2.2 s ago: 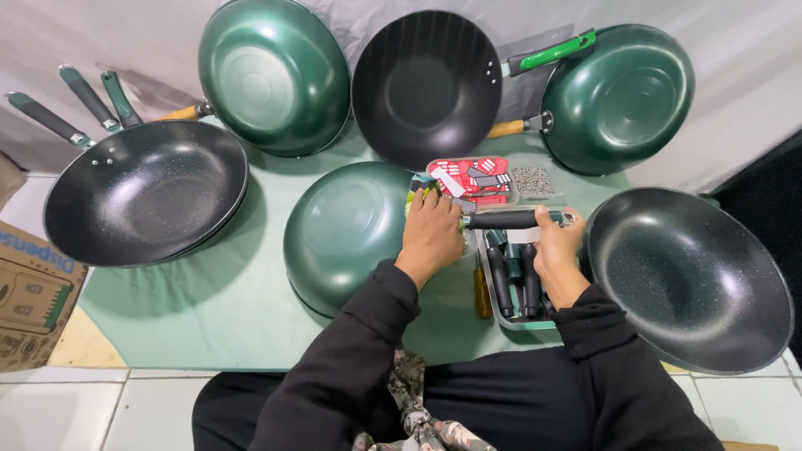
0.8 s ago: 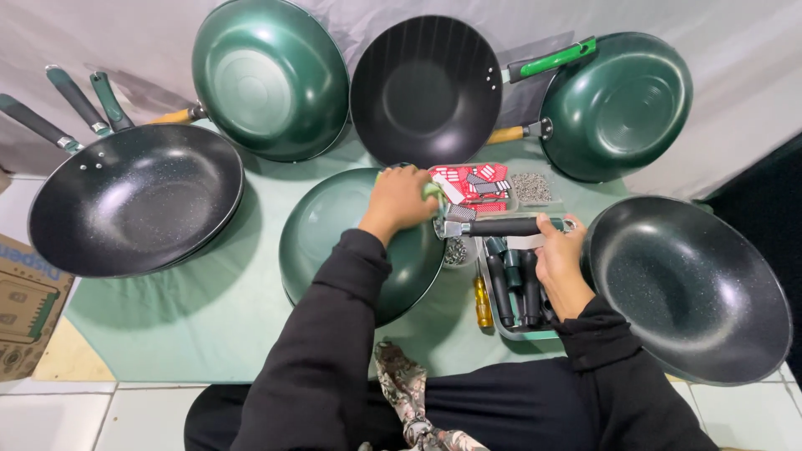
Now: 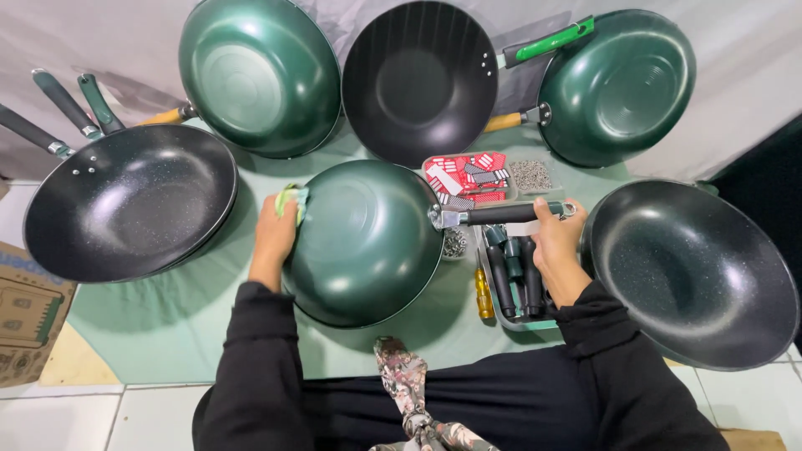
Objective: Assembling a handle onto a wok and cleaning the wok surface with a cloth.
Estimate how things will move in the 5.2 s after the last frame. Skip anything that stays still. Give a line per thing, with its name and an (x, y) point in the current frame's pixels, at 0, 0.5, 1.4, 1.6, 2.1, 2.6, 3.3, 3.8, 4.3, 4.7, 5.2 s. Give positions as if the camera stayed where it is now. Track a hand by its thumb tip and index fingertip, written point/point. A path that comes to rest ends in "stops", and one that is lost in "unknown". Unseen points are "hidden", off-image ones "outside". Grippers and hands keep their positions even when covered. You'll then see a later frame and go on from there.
green wok with black handle: (363, 243) (364, 242) (361, 235) (360, 233) (356, 230) stops
green and yellow patterned cloth: (292, 202) (309, 295) (420, 200) (433, 194) (464, 198) (532, 190) (470, 188) (505, 188) (546, 190) (470, 192) (498, 190)
left hand: (294, 200)/(286, 195) (325, 303)/(290, 290) (442, 228)/(441, 199) (454, 216)/(455, 198) (489, 223)/(487, 198) (554, 215)/(555, 187) (487, 226)/(498, 188) (533, 219)/(533, 184) (557, 214)/(573, 191) (485, 221)/(495, 189) (525, 217)/(527, 187)
right hand: (539, 196)/(572, 200) (540, 195)/(572, 198) (543, 195)/(573, 197) (547, 194)/(573, 197) (563, 198)/(568, 189) (576, 198)/(569, 187) (576, 199)/(569, 189) (587, 196)/(569, 187) stops

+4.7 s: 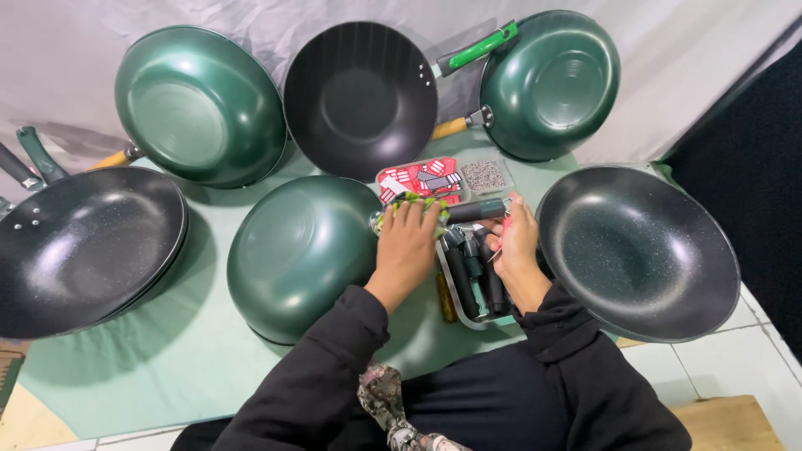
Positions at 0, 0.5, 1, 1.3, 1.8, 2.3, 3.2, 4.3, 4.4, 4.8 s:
green and yellow patterned cloth: (414, 207) (440, 201) (479, 198) (421, 206) (398, 219) (390, 263) (322, 178) (248, 301) (273, 295) (311, 226)
left hand: (433, 233)/(437, 201) (469, 224)/(467, 195) (501, 229)/(498, 192) (435, 222)/(442, 198) (406, 238)/(417, 215) (393, 305)/(404, 269) (329, 184)/(319, 180) (271, 313)/(236, 291) (303, 316)/(268, 287) (338, 251)/(324, 216)
right hand: (522, 198)/(514, 192) (528, 199)/(513, 192) (521, 195)/(510, 193) (493, 204)/(514, 194) (493, 206)/(513, 195) (493, 212)/(508, 196) (493, 208)/(511, 195) (484, 210)/(508, 198) stops

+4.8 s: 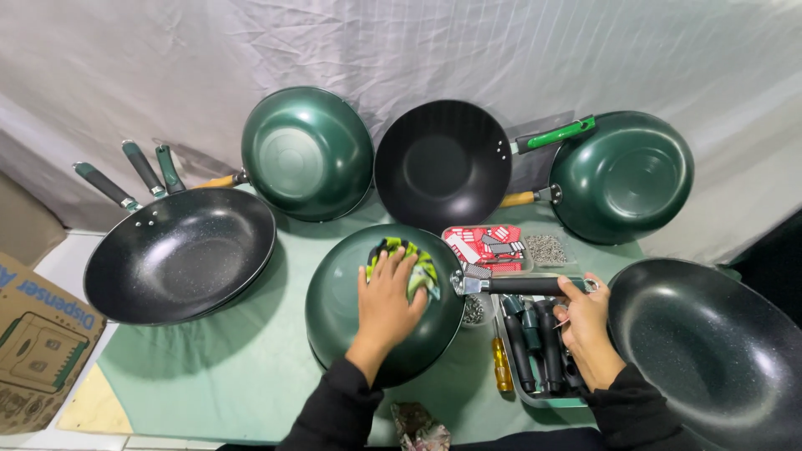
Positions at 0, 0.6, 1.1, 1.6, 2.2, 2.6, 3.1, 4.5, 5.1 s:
green and yellow patterned cloth: (403, 263) (350, 241) (307, 306) (377, 322) (396, 233) (357, 237) (316, 279) (357, 262) (376, 313)
left hand: (423, 290)/(416, 256) (359, 244)/(348, 235) (309, 313)/(298, 301) (404, 360)/(389, 318) (414, 245)/(404, 227) (371, 242)/(358, 234) (322, 278)/(310, 276) (378, 275)/(360, 254) (403, 345)/(384, 303)

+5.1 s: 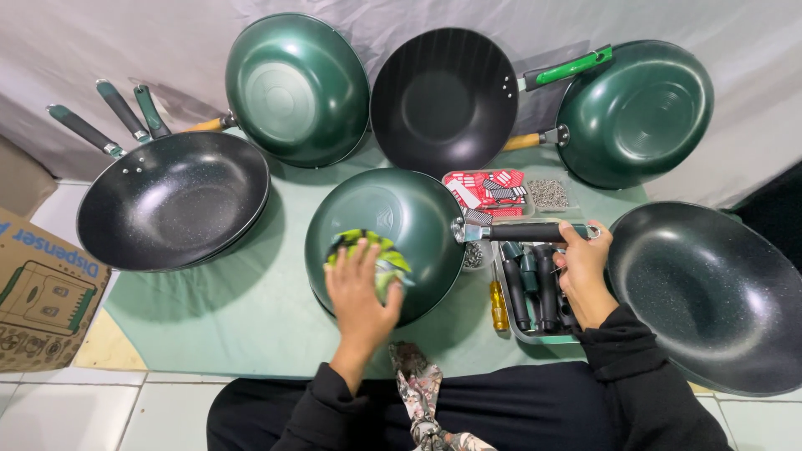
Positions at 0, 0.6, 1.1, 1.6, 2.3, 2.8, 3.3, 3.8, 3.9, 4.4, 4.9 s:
green and yellow patterned cloth: (371, 257) (431, 185) (380, 176) (336, 203) (351, 304) (425, 252) (440, 179) (428, 165) (417, 163) (356, 172) (312, 239)
left hand: (398, 287)/(379, 247) (459, 209)/(450, 193) (393, 176)/(382, 172) (345, 204)/(332, 195) (374, 317)/(336, 295) (453, 284)/(446, 247) (466, 197)/(451, 189) (450, 170)/(431, 173) (440, 166)/(423, 169) (358, 171)/(348, 179) (316, 247)/(304, 237)

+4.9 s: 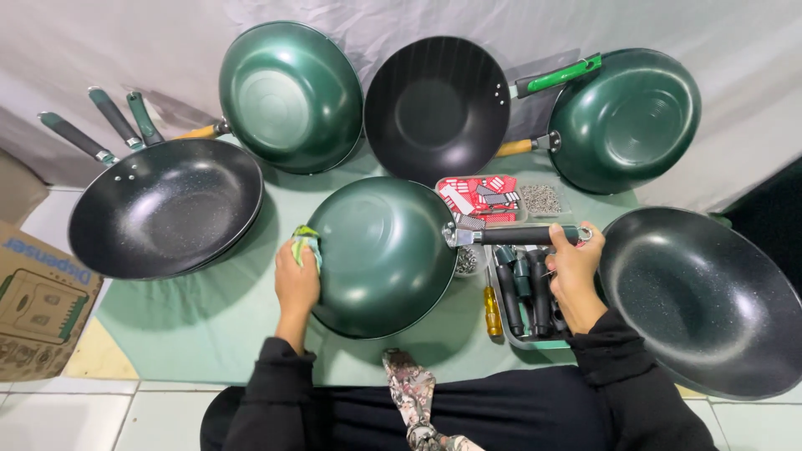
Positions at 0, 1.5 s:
green and yellow patterned cloth: (305, 244) (443, 207)
left hand: (308, 252)/(297, 242) (467, 239)/(465, 225)

